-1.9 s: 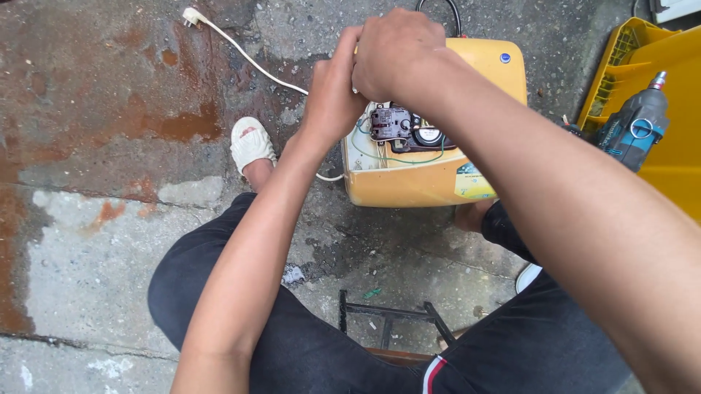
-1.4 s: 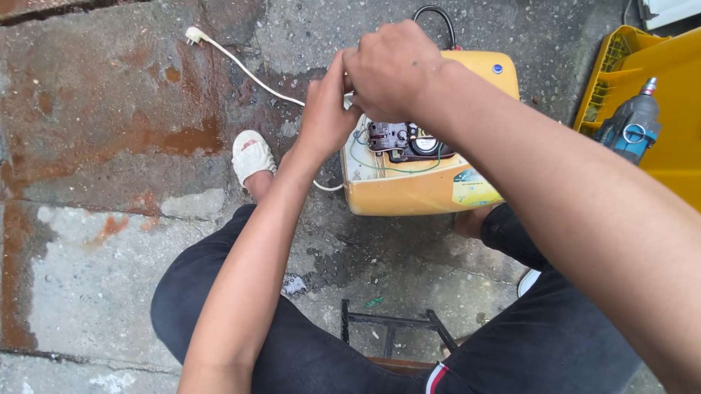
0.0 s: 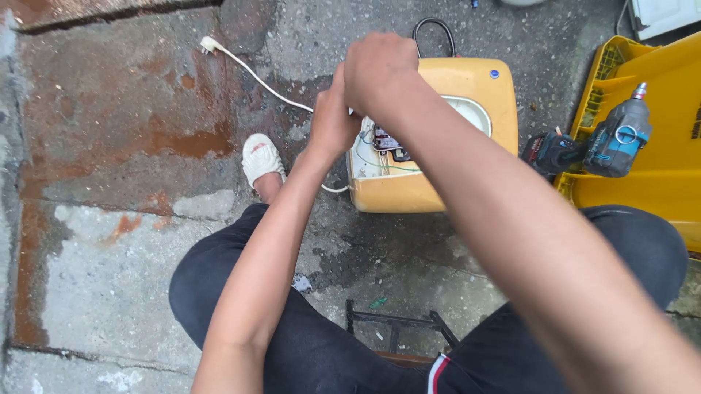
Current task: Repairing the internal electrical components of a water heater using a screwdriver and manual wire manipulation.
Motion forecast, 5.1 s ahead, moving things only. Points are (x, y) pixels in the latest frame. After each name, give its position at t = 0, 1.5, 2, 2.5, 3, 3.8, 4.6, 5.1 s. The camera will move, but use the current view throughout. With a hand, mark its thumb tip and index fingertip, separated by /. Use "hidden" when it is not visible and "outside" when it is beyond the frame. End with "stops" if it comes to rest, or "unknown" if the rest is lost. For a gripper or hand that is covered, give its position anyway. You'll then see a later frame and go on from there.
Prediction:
orange and blue screwdriver: hidden (547, 111) (567, 95) (648, 64) outside (568, 338) (586, 281) (587, 274)
left hand: (351, 110)/(357, 68) (355, 183)/(385, 147) (366, 180)/(381, 150) (353, 181)/(389, 145) (370, 196)/(383, 155) (369, 201)/(373, 155) (384, 205)/(359, 156) (366, 193)/(375, 156)
right hand: (359, 84)/(363, 72) (540, 109)/(551, 100) (560, 91)/(569, 86) (675, 39)/(677, 60) outside (571, 315)/(572, 321) (577, 270)/(580, 272) (575, 266)/(578, 274)

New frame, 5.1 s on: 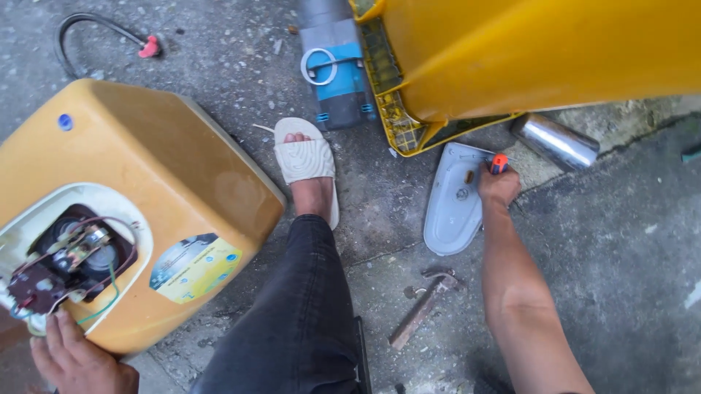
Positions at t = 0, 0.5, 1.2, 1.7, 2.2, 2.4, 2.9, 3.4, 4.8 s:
orange and blue screwdriver: (497, 167) (491, 193) (331, 227) outside outside outside outside outside outside
left hand: (104, 344)/(60, 313) (120, 361)/(66, 312) outside outside outside outside outside outside outside
right hand: (481, 165)/(490, 171) (473, 184)/(478, 189) (397, 140)/(405, 141) outside outside outside outside outside outside

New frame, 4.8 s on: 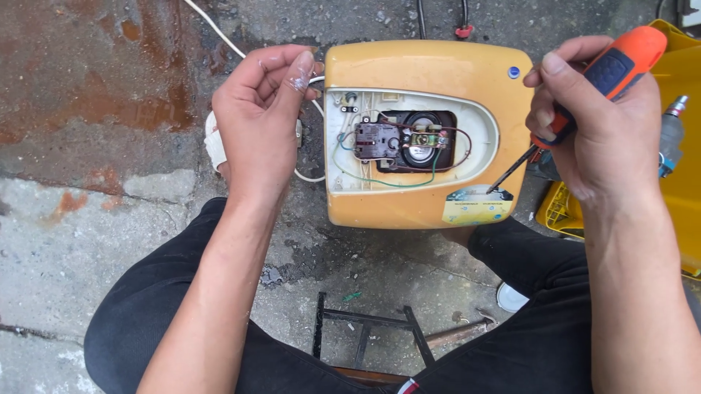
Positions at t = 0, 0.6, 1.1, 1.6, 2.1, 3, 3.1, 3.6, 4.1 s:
orange and blue screwdriver: (586, 101) (640, 114) (633, 116) (605, 120) (608, 116) (572, 111) (566, 114) (546, 114) (545, 90)
small metal screw: (310, 51) (372, 62) (364, 73) (369, 140) (362, 145) (326, 126) (324, 128) (325, 141) (330, 126)
left hand: (308, 60)/(311, 54) (369, 72)/(363, 65) (361, 79)/(355, 78) (364, 144)/(362, 136) (359, 149)/(361, 143) (330, 134)/(325, 123) (326, 136)/(321, 124) (322, 144)/(323, 138) (328, 134)/(329, 126)
right hand: (547, 62)/(556, 61) (606, 73)/(613, 74) (597, 79)/(608, 77) (568, 86)/(575, 87) (571, 83)/(577, 83) (518, 91)/(530, 80) (511, 93)/(523, 82) (502, 90)/(510, 81) (504, 71)/(510, 58)

